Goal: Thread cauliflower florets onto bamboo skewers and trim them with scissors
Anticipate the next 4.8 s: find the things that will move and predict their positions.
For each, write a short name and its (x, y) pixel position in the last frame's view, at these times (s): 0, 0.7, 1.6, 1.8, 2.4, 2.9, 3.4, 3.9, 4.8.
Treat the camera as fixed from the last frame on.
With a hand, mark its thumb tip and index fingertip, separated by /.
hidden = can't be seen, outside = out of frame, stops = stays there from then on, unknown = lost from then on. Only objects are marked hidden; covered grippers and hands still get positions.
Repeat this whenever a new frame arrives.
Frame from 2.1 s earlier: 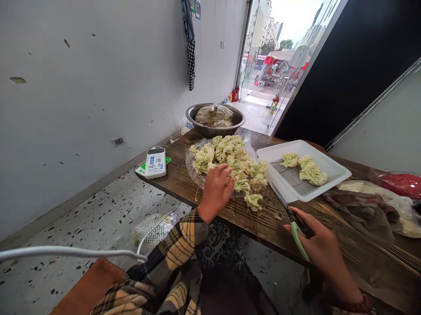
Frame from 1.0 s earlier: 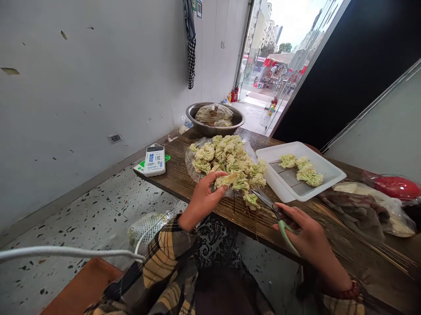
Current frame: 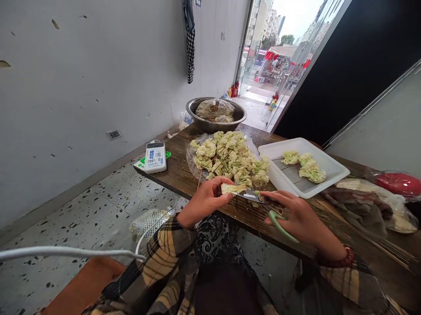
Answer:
green-handled scissors: (266, 204) (259, 197) (266, 204) (267, 204) (270, 198) (277, 190) (285, 207) (277, 210) (277, 209)
pale cauliflower floret: (229, 184) (226, 184) (232, 194) (232, 194) (232, 192) (230, 186) (246, 206) (244, 200) (244, 206)
right hand: (266, 217)/(259, 193) (259, 207)/(253, 192) (270, 216)/(260, 195) (272, 217)/(261, 196) (271, 211)/(265, 193) (274, 202)/(272, 188) (279, 211)/(282, 200) (274, 214)/(275, 204) (272, 214)/(274, 202)

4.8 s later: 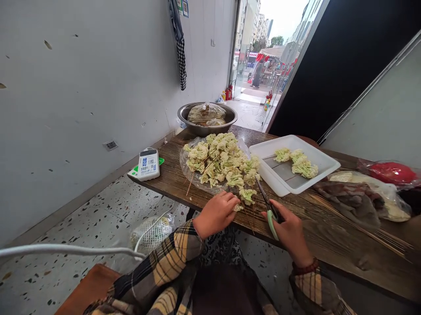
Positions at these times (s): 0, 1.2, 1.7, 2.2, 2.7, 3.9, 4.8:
green-handled scissors: (269, 207) (268, 209) (268, 208) (269, 208) (268, 208) (256, 202) (252, 199)
green-stemmed cauliflower floret: hidden hidden hidden (206, 164) (216, 176) (215, 184) (214, 190)
left hand: (234, 211)/(241, 205) (206, 170)/(211, 166) (208, 174)/(212, 174) (210, 175)/(212, 172) (216, 170)/(211, 172) (213, 190)/(216, 182) (214, 191)/(216, 187)
right hand: (265, 213)/(267, 201) (267, 213)/(268, 202) (267, 213)/(268, 202) (267, 213)/(268, 201) (265, 213)/(268, 202) (254, 211)/(251, 191) (253, 211)/(246, 192)

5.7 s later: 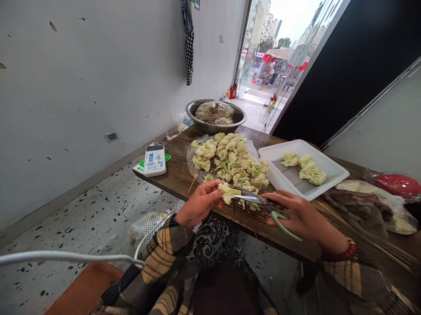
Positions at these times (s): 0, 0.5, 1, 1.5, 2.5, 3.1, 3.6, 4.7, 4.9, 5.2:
green-handled scissors: (266, 204) (266, 206) (267, 208) (265, 210) (264, 207) (263, 205) (259, 205) (267, 212) (269, 213) (272, 214)
green-stemmed cauliflower floret: (228, 192) (230, 194) (229, 196) (230, 199) (229, 197) (229, 198) (227, 184) (237, 191) (239, 191) (242, 191)
left hand: (227, 191)/(229, 188) (229, 192)/(231, 190) (229, 194)/(231, 192) (231, 196)/(233, 194) (230, 195)/(231, 193) (229, 194)/(230, 192) (231, 191)/(225, 184) (239, 196)/(241, 183) (242, 197)/(244, 185) (246, 197)/(246, 186)
right hand: (268, 219)/(261, 197) (269, 221)/(260, 199) (270, 221)/(262, 202) (267, 221)/(260, 206) (267, 221)/(258, 199) (266, 216)/(260, 199) (256, 216)/(255, 199) (267, 225)/(264, 205) (269, 226)/(265, 207) (271, 227)/(266, 210)

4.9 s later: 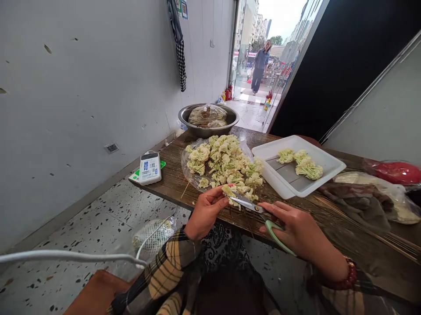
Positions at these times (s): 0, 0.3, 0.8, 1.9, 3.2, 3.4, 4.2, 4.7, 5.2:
green-handled scissors: (262, 214) (265, 215) (266, 216) (260, 207) (258, 204) (256, 203) (252, 201) (254, 193) (251, 199)
green-stemmed cauliflower floret: (230, 193) (233, 194) (237, 194) (232, 195) (230, 199) (231, 199) (225, 198) (221, 196) (224, 200)
left hand: (232, 200)/(234, 187) (235, 200)/(237, 187) (239, 198)/(241, 188) (236, 197)/(241, 192) (235, 202)/(241, 200) (236, 202)/(241, 200) (231, 201)/(237, 201) (225, 198)/(229, 200) (229, 201)/(233, 206)
right hand: (263, 227)/(259, 207) (265, 228)/(260, 210) (265, 227)/(261, 211) (261, 218)/(257, 198) (259, 216)/(257, 195) (258, 214)/(255, 196) (258, 208)/(253, 196) (256, 203)/(254, 189) (252, 211)/(248, 195)

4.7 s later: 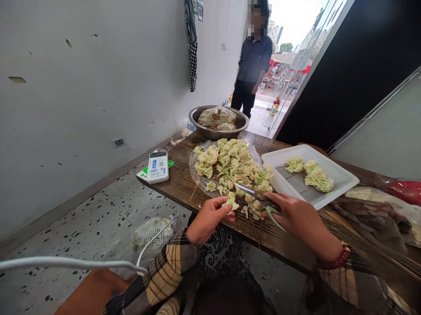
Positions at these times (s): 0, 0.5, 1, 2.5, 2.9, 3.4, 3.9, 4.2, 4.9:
green-handled scissors: (264, 201) (261, 207) (264, 205) (253, 202) (277, 200) (290, 215) (285, 223) (282, 222) (288, 218)
green-stemmed cauliflower floret: (232, 202) (236, 207) (233, 203) (231, 191) (220, 182) (216, 187) hidden hidden hidden
left hand: (236, 204)/(239, 207) (241, 208)/(244, 213) (239, 207)/(243, 202) (232, 194)/(232, 187) (222, 186)/(226, 177) (211, 184)/(215, 178) (234, 181)/(238, 176) (238, 181)/(241, 177) (238, 180)/(238, 179)
right hand: (266, 212)/(264, 197) (262, 220)/(259, 202) (268, 213)/(265, 200) (257, 210)/(256, 197) (275, 209)/(276, 195) (287, 223)/(288, 208) (280, 227)/(279, 214) (276, 226)/(276, 213) (281, 221)/(283, 209)

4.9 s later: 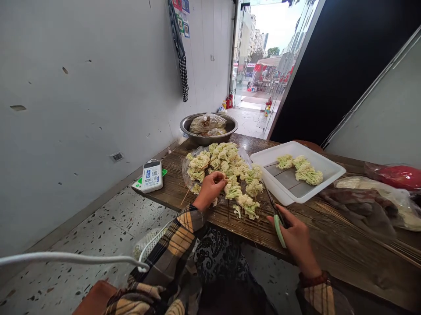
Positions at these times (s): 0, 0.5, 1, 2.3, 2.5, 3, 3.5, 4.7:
green-handled scissors: (276, 214) (275, 215) (274, 212) (286, 218) stops
bushy cauliflower floret: (249, 207) (249, 207) (249, 207) (249, 207) (249, 207) (252, 206) (246, 198) (245, 204)
thin bamboo skewer: hidden hidden hidden hidden hidden hidden (325, 231) (269, 209)
left hand: (227, 182)/(227, 181) (224, 177)/(224, 176) (217, 189)/(219, 185) (218, 194)/(219, 190) (226, 201)/(228, 197) (253, 213)/(255, 211) (244, 194)/(243, 193) (240, 207)/(239, 205)
right hand: (270, 217)/(273, 206) (270, 217)/(272, 206) (275, 218)/(275, 203) (319, 220)/(312, 212) (312, 221)/(310, 215) (318, 227)/(320, 231) (334, 241)/(327, 235) (262, 222)/(259, 214)

